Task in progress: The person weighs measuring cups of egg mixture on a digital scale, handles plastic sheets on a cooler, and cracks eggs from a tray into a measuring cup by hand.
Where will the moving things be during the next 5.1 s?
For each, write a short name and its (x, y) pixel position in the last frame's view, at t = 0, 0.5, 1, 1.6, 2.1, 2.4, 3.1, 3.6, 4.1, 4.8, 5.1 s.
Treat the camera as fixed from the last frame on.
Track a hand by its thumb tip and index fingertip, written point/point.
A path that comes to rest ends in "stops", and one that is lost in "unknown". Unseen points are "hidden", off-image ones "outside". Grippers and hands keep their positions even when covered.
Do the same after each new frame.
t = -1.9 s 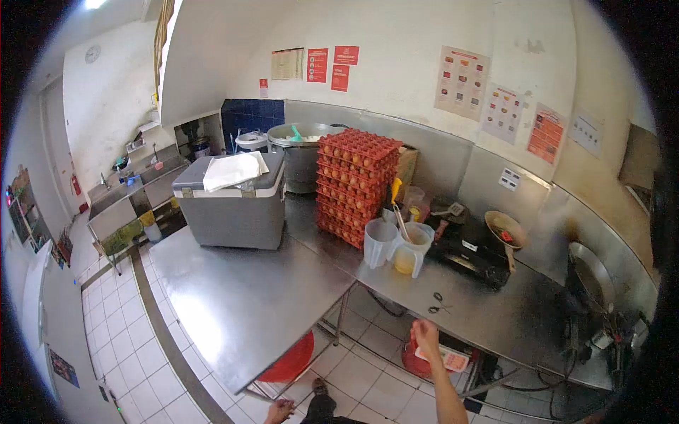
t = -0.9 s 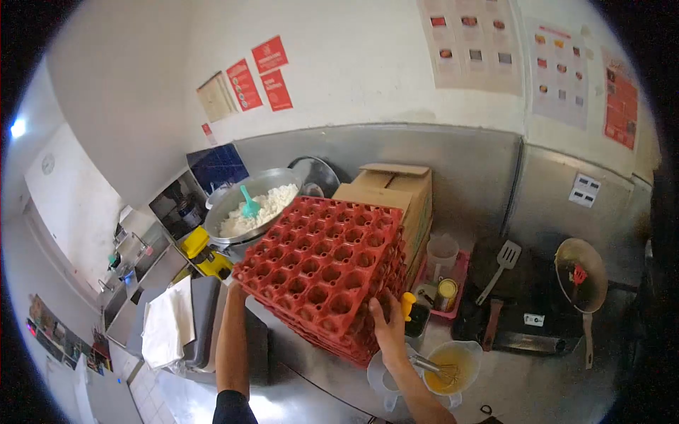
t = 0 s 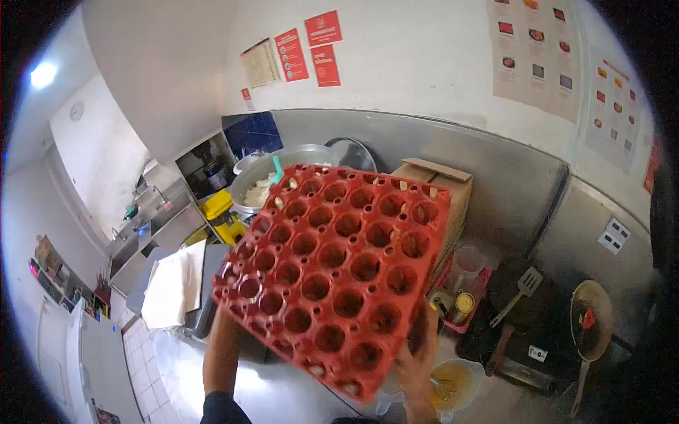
empty red egg tray: (331, 270) outside outside outside stops
red tray filled with eggs: (331, 281) outside outside outside stops
left hand: (245, 249)/(253, 245) outside outside outside outside outside outside outside outside outside outside
right hand: (386, 333)/(418, 292) outside outside outside outside outside outside outside unknown

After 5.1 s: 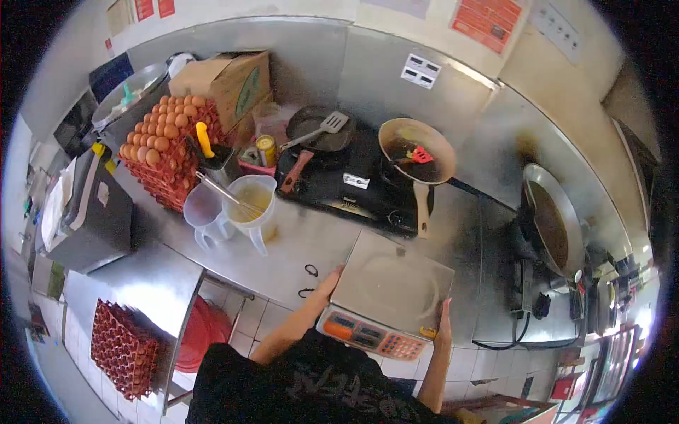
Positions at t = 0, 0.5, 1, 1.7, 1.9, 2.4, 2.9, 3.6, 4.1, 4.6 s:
digital scale: (388, 295) (386, 281) (384, 291) stops
black-handled scissors: (311, 281) (311, 281) (304, 289) (300, 237) stops
clear measuring cup with whisk: (251, 204) (251, 204) (251, 204) (251, 204) (251, 204) (258, 221) (285, 206) (378, 222) (387, 246) (385, 246)
clear measuring cup of egg mixture: (260, 227) (260, 227) (260, 227) (260, 227) (260, 227) (259, 241) (303, 258) (442, 289) (445, 274) (446, 274)
left hand: (344, 260)/(357, 266) (338, 258)/(348, 262) (307, 293)/(305, 276) (228, 209)/(222, 205) (228, 217)/(220, 213) (238, 233)/(239, 248) (243, 204)/(243, 223) (352, 228)/(341, 244) (368, 256)/(352, 268) (339, 248)/(333, 260)
right hand: (450, 296)/(436, 293) (447, 277)/(438, 277) (455, 310)/(453, 306) (362, 268)/(361, 266) (270, 251)/(277, 241) (262, 256)/(269, 259) (303, 291)/(310, 284) (438, 328)/(439, 319) (445, 312)/(447, 309) (463, 319)/(457, 323)

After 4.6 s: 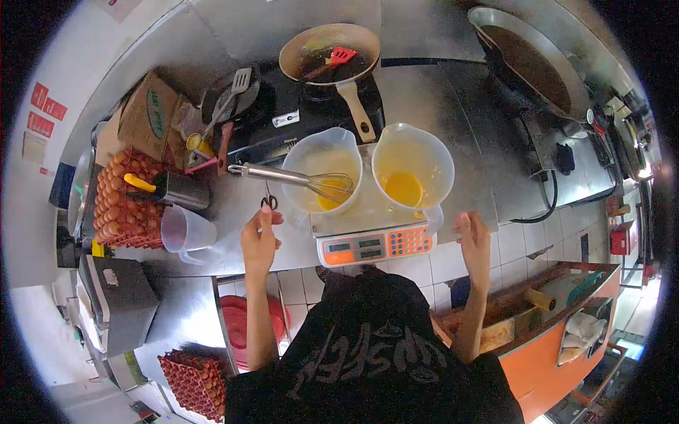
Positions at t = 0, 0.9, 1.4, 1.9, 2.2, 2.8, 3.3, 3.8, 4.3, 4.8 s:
clear measuring cup with whisk: (323, 173) (323, 173) (323, 173) (323, 173) (323, 173) (323, 173) (323, 173) (232, 258) (174, 334) (165, 332)
clear measuring cup of egg mixture: (413, 170) (413, 170) (413, 170) (413, 170) (413, 170) (413, 170) (418, 167) (321, 208) (182, 300) (169, 282)
left hand: (267, 205)/(278, 216) (304, 321)/(308, 321) (305, 302)/(308, 303) (311, 319)/(310, 317) (305, 305)/(309, 304) (269, 247)/(279, 247) (302, 202)/(288, 190) (227, 293)/(216, 281) (183, 345)/(179, 347) (182, 355)/(178, 357)
right hand: (461, 214)/(457, 220) (425, 237)/(433, 228) (427, 236)/(434, 230) (426, 239)/(435, 228) (429, 239)/(437, 229) (458, 221)/(457, 218) (444, 205)/(438, 205) (358, 232)/(363, 233) (184, 303)/(195, 313) (173, 291)/(187, 296)

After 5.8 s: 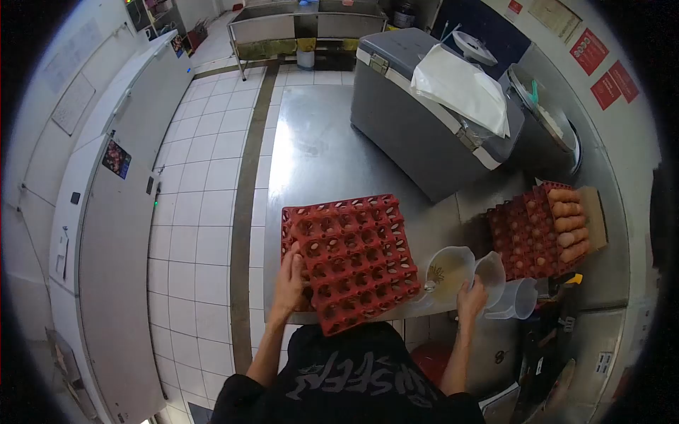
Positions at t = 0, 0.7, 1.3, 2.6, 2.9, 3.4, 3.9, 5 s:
empty red egg tray: (355, 267) (304, 165) (323, 157) stops
clear measuring cup with whisk: (449, 276) (429, 296) stops
clear measuring cup of egg mixture: (488, 280) (452, 250) (443, 237) (430, 235) stops
brown egg: hidden (354, 298) hidden hidden hidden (347, 287) (455, 291) (441, 290)
brown egg: hidden (373, 298) (373, 298) (373, 298) (374, 298) (376, 296) (454, 289) (453, 294)
left hand: (301, 256)/(299, 245) (267, 158)/(264, 152) (404, 267)/(394, 245) (366, 311)/(374, 290) (350, 306)/(365, 285) (355, 289)/(341, 274) (456, 298)/(451, 282) (442, 298)/(439, 278)
right hand: (465, 280)/(473, 275) (446, 273)/(444, 264) (438, 263)/(434, 253) (491, 320)/(490, 312) (378, 314)/(373, 295) (376, 303)/(373, 289) (464, 280)/(449, 276) (444, 294)/(442, 275)

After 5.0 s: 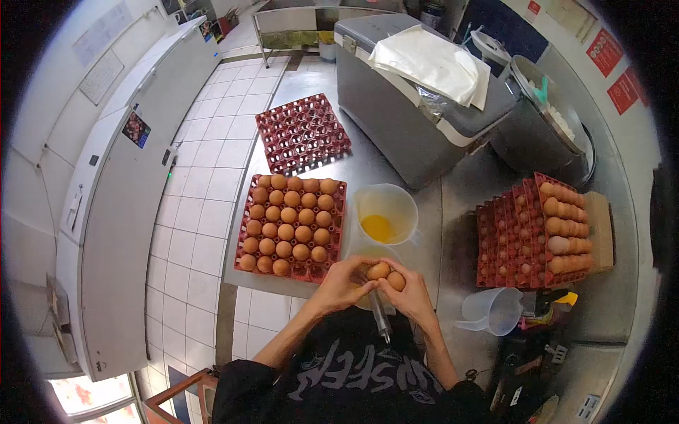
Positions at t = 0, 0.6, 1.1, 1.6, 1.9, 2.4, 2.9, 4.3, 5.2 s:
brown egg: (378, 271) (380, 269) (374, 266) (324, 270) (317, 271) stops
brown egg: (396, 281) (395, 281) (396, 281) (384, 277) (395, 272) (385, 269) (386, 268) (390, 272) (461, 253)
brown egg: (318, 254) (318, 254) (318, 254) (318, 254) (318, 254) (321, 249) (369, 260) (364, 266) (355, 270)
left hand: (376, 280)/(376, 256) (377, 279)/(377, 259) (369, 283)/(385, 264) (333, 276)/(322, 258) (329, 272)/(317, 255) (323, 250)/(315, 235) (367, 265)/(352, 245) (373, 274)/(376, 261) (394, 218)/(404, 209)
right hand: (380, 277)/(385, 257) (381, 277)/(387, 258) (392, 282)/(390, 256) (369, 275)/(372, 260) (383, 265)/(387, 258) (387, 260)/(380, 252) (393, 260)/(382, 250) (382, 270)/(386, 257) (459, 242)/(456, 244)

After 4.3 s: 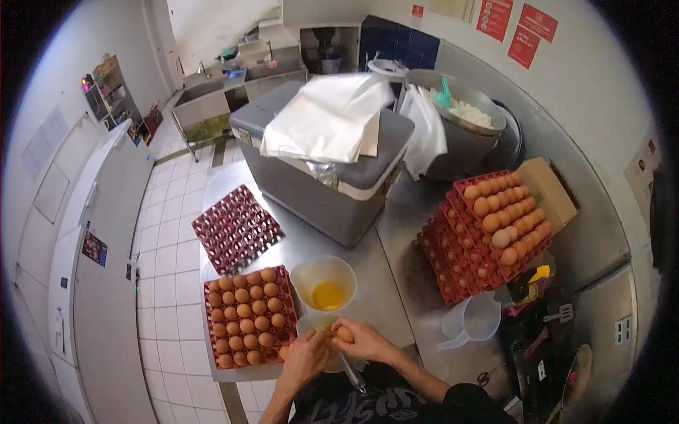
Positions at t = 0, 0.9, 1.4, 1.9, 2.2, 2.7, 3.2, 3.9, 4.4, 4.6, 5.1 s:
brown egg: (344, 334) (407, 291) (428, 298) (421, 286) (477, 294) hidden hidden hidden hidden hidden hidden
translucent plastic sheet: (422, 132) (422, 132) (422, 132) (422, 132) (422, 132) (465, 154) (463, 146) (446, 166) (424, 189) (414, 187) (408, 194)
stack of white plastic sheets: (324, 122) (324, 122) (324, 122) (318, 127) (319, 124) (318, 128) (321, 129) (320, 130) (322, 130) (318, 135) (304, 137)
left hand: (327, 342)/(326, 331) (316, 296)/(321, 285) (382, 77)/(374, 61) (362, 117)/(355, 107) (361, 116)/(352, 106) (361, 115)/(350, 104) (365, 112)/(353, 104) (363, 113)/(351, 104) (350, 99)/(339, 90) (320, 92)/(312, 88) (308, 118)/(307, 103)
right hand: (335, 335)/(336, 323) (399, 283)/(398, 286) (419, 289)/(417, 295) (415, 278)/(414, 280) (471, 293)/(446, 271) (478, 130)/(471, 111) (471, 127)/(469, 119) (414, 142)/(413, 140) (402, 174)/(404, 173) (393, 182)/(400, 185) (390, 209)/(403, 198)

